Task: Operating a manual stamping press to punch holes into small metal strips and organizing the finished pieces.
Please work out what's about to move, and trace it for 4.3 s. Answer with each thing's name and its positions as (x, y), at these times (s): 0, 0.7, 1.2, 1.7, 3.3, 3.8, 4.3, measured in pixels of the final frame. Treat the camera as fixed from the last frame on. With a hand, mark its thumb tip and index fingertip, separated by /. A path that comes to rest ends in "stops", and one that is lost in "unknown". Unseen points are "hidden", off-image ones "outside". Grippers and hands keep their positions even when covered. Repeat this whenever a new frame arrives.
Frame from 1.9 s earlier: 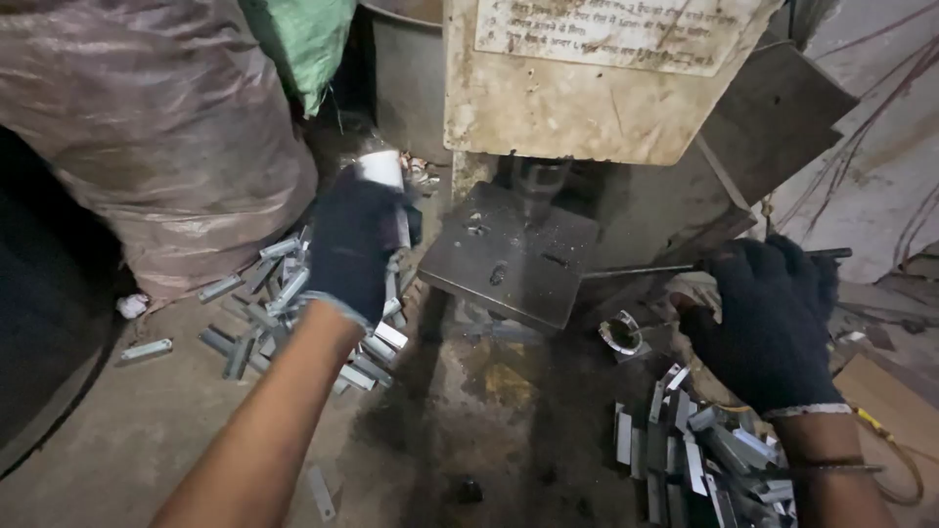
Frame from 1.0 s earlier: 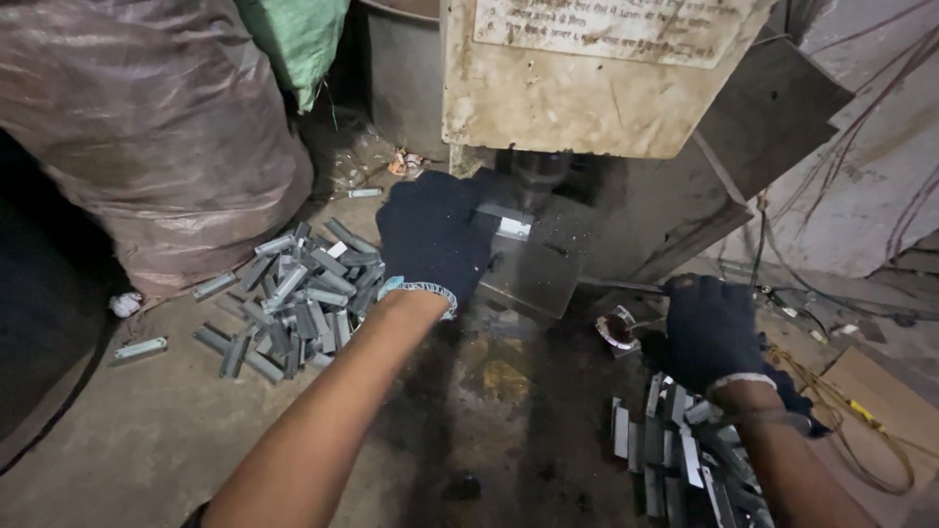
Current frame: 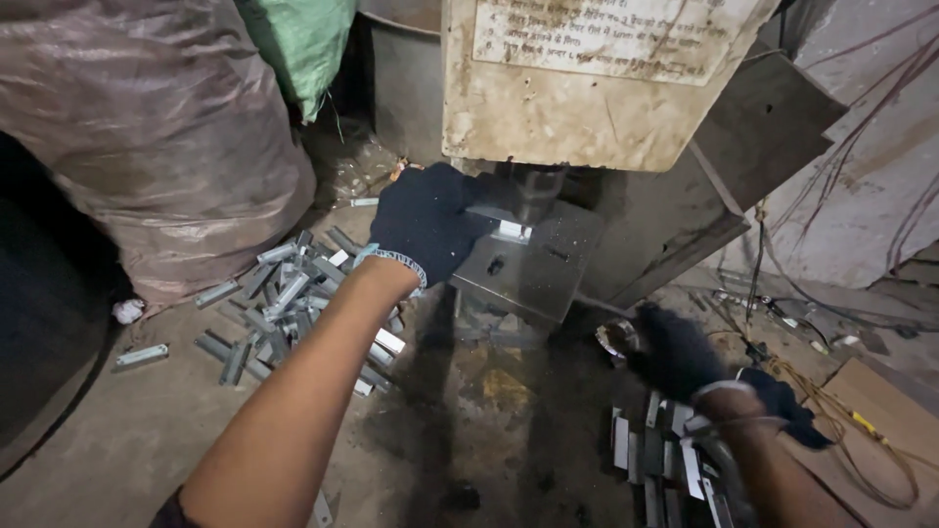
long metal press lever: (628, 312) (700, 268) (698, 262) (670, 299) (715, 252) stops
small angled metal strip: (499, 226) (501, 245) (496, 244) (499, 238) (491, 233) (455, 234) hidden
left hand: (489, 227)/(475, 199) (499, 257)/(484, 246) (488, 256)/(488, 231) (490, 245)/(483, 219) (480, 252)/(469, 201) (435, 244)/(428, 218) (379, 334)/(385, 321)
right hand: (632, 351)/(636, 325) (668, 309)/(696, 273) (687, 299)/(712, 256) (659, 351)/(686, 301) (618, 487)/(623, 469) unknown

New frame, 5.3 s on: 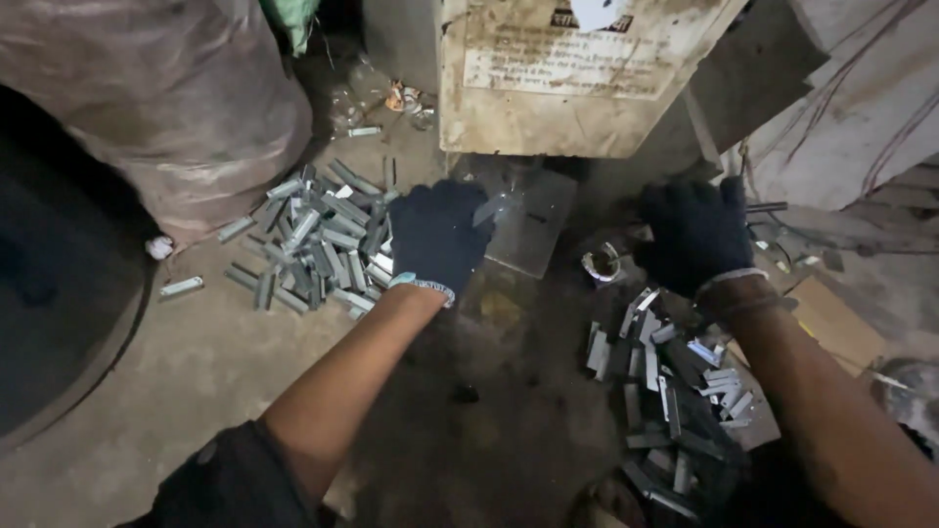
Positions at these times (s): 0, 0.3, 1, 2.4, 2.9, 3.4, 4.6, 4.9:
long metal press lever: (682, 217) (678, 214) (616, 233) (667, 218) (663, 218) (659, 220) (661, 223) (599, 247)
small angled metal strip: (489, 210) (493, 203) (492, 182) (484, 176) (506, 209) (476, 182) (483, 192) (476, 192)
left hand: (493, 225)/(486, 200) (495, 214)/(486, 195) (475, 180)/(487, 154) (459, 170)/(466, 146) (503, 212)/(488, 214) (466, 183)/(463, 162) (471, 198)/(469, 178) (474, 198)/(461, 175)
right hand: (637, 241)/(642, 210) (636, 254)/(646, 215) (606, 276)/(618, 244) (639, 233)/(644, 226) (631, 236)/(643, 232) (627, 238)/(635, 220) (629, 238)/(637, 218) (591, 264)/(606, 249)

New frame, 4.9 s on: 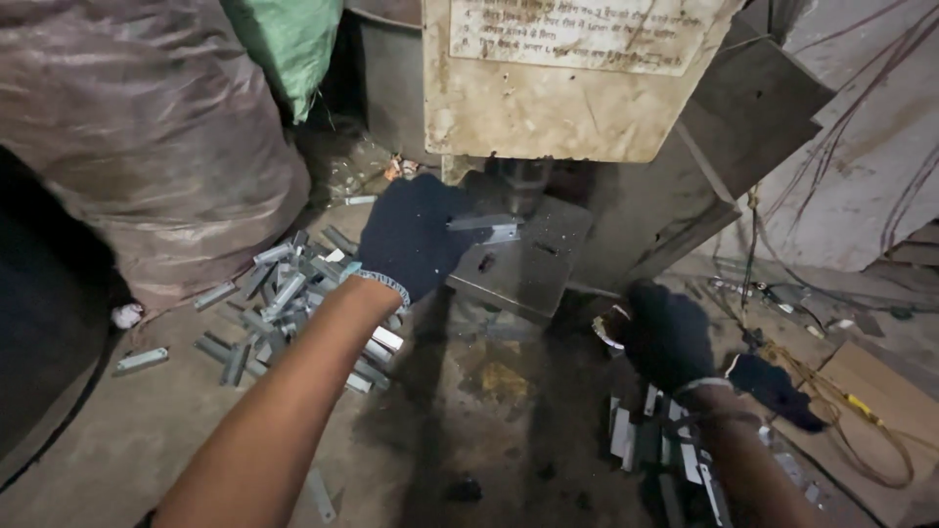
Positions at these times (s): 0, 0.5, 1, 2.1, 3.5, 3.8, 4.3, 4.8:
long metal press lever: (624, 298) (699, 248) (695, 252) (692, 255) (683, 280) (698, 259) (699, 257) (684, 275)
small angled metal strip: (484, 229) (487, 231) (473, 210) (488, 228) (496, 228) (486, 223) stops
left hand: (482, 235)/(467, 211) (485, 240)/(464, 213) (458, 232)/(474, 192) (484, 236)/(485, 211) (503, 255)/(496, 216) (491, 238)/(481, 204) (501, 244)/(495, 211) (492, 230)/(473, 205)
right hand: (616, 318)/(631, 301) (660, 277)/(670, 254) (657, 276)/(668, 258) (678, 294)/(699, 258) (682, 303)/(697, 290) (696, 284)/(718, 266) (688, 282)/(714, 260) (676, 300)/(696, 282)

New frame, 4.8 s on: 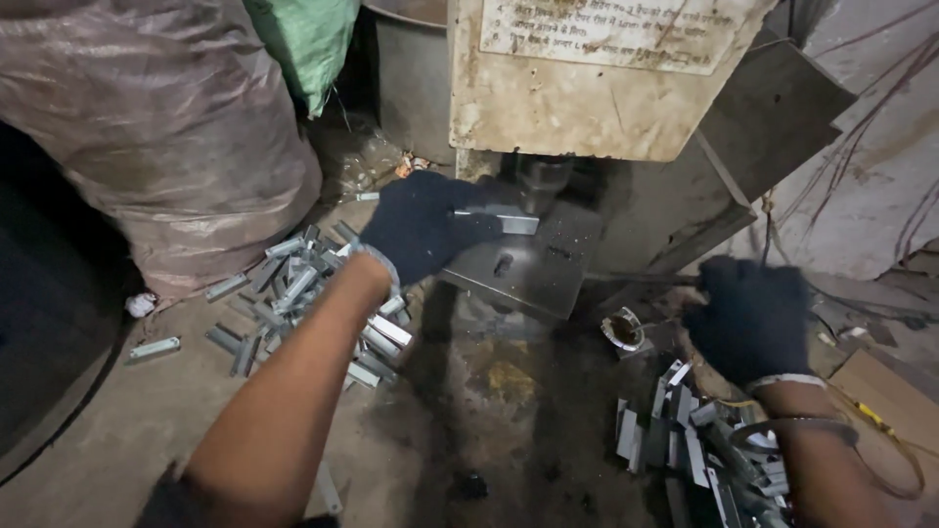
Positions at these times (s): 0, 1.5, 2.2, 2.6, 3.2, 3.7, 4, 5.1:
long metal press lever: (693, 280) (684, 285) (703, 263) (701, 264) (684, 286) (660, 298) (641, 310) (704, 262)
small angled metal strip: (497, 221) (498, 223) (494, 240) (435, 211) (511, 232) (509, 218) (510, 228) (501, 233)
left hand: (502, 230)/(483, 204) (497, 232)/(479, 206) (494, 260)/(480, 208) (460, 224)/(443, 172) (531, 244)/(507, 184) (502, 227)/(485, 184) (515, 238)/(511, 199) (502, 244)/(493, 218)
right hand: (684, 304)/(704, 287) (679, 315)/(696, 293) (686, 287)/(716, 261) (682, 291)/(711, 265) (672, 324)/(691, 288) (642, 341)/(669, 311) (625, 342)/(650, 324) (688, 287)/(715, 267)

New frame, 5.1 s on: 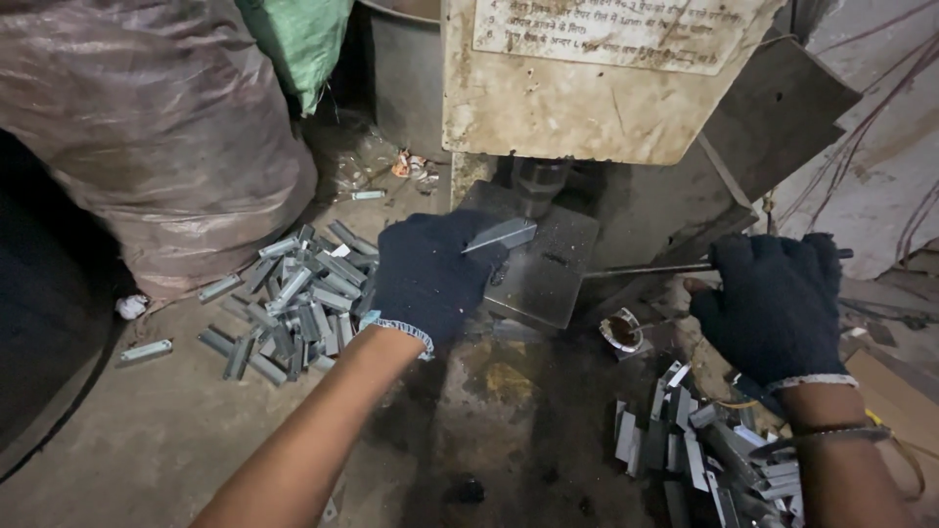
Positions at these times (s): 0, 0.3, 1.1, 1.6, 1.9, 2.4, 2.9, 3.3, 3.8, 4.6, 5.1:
long metal press lever: (710, 265) (709, 267) (687, 286) (658, 296) (643, 308) (691, 279) (705, 271) (636, 312) (633, 311) (707, 269) (644, 308)
small angled metal strip: (500, 238) (498, 241) (507, 240) (503, 217) (501, 220) (496, 220) (494, 229) (504, 220) stops
left hand: (501, 249)/(491, 221) (502, 259)/(494, 231) (494, 253)/(491, 234) (473, 216)/(483, 194) (476, 212)/(477, 196) (473, 216)/(473, 195) (476, 229)/(474, 210) (464, 220)/(482, 194) (474, 216)/(484, 191) (477, 227)/(478, 205) (477, 230)/(480, 204)
right hand: (693, 291)/(721, 271) (689, 290)/(719, 268) (678, 318)/(698, 288) (647, 341)/(670, 311) (626, 344)/(654, 322) (683, 310)/(697, 294) (693, 289)/(713, 277) (619, 328)/(639, 323) (618, 326)/(639, 316) (698, 293)/(720, 278) (635, 329)/(653, 320)

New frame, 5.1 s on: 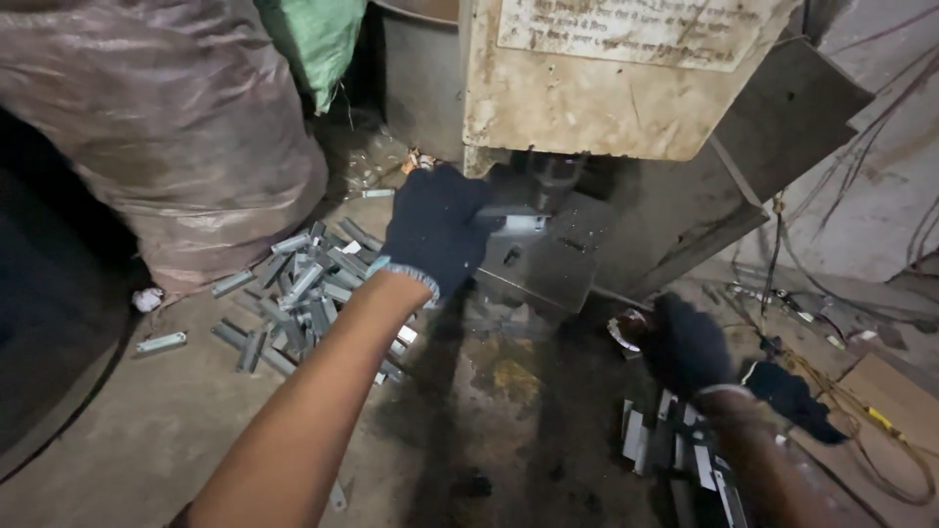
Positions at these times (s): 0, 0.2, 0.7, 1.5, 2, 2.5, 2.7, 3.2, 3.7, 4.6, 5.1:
long metal press lever: (648, 307) (636, 312) (666, 297) (634, 315) (723, 258) (721, 261) (715, 260) (718, 261) (727, 251) stops
small angled metal strip: (511, 221) (508, 218) (504, 226) (508, 222) (511, 223) (507, 224) (506, 232) (467, 229) (465, 246) hidden hidden
left hand: (486, 224)/(489, 199) (480, 215)/(485, 192) (492, 228)/(489, 206) (494, 227)/(489, 194) (510, 227)/(496, 204) (500, 229)/(483, 200) (503, 241)/(482, 218) (476, 224)/(474, 211) (389, 226)/(411, 218) (468, 373)/(473, 352) (508, 441)/(503, 408)
right hand: (640, 327)/(658, 319) (612, 326)/(640, 320) (663, 328)/(677, 310) (615, 330)/(639, 322) (708, 281)/(728, 266) (704, 290)/(718, 266) (695, 283)/(718, 267) (695, 290)/(719, 270) (669, 371)/(673, 362) (683, 470)/(681, 463) (650, 409)/(649, 410)

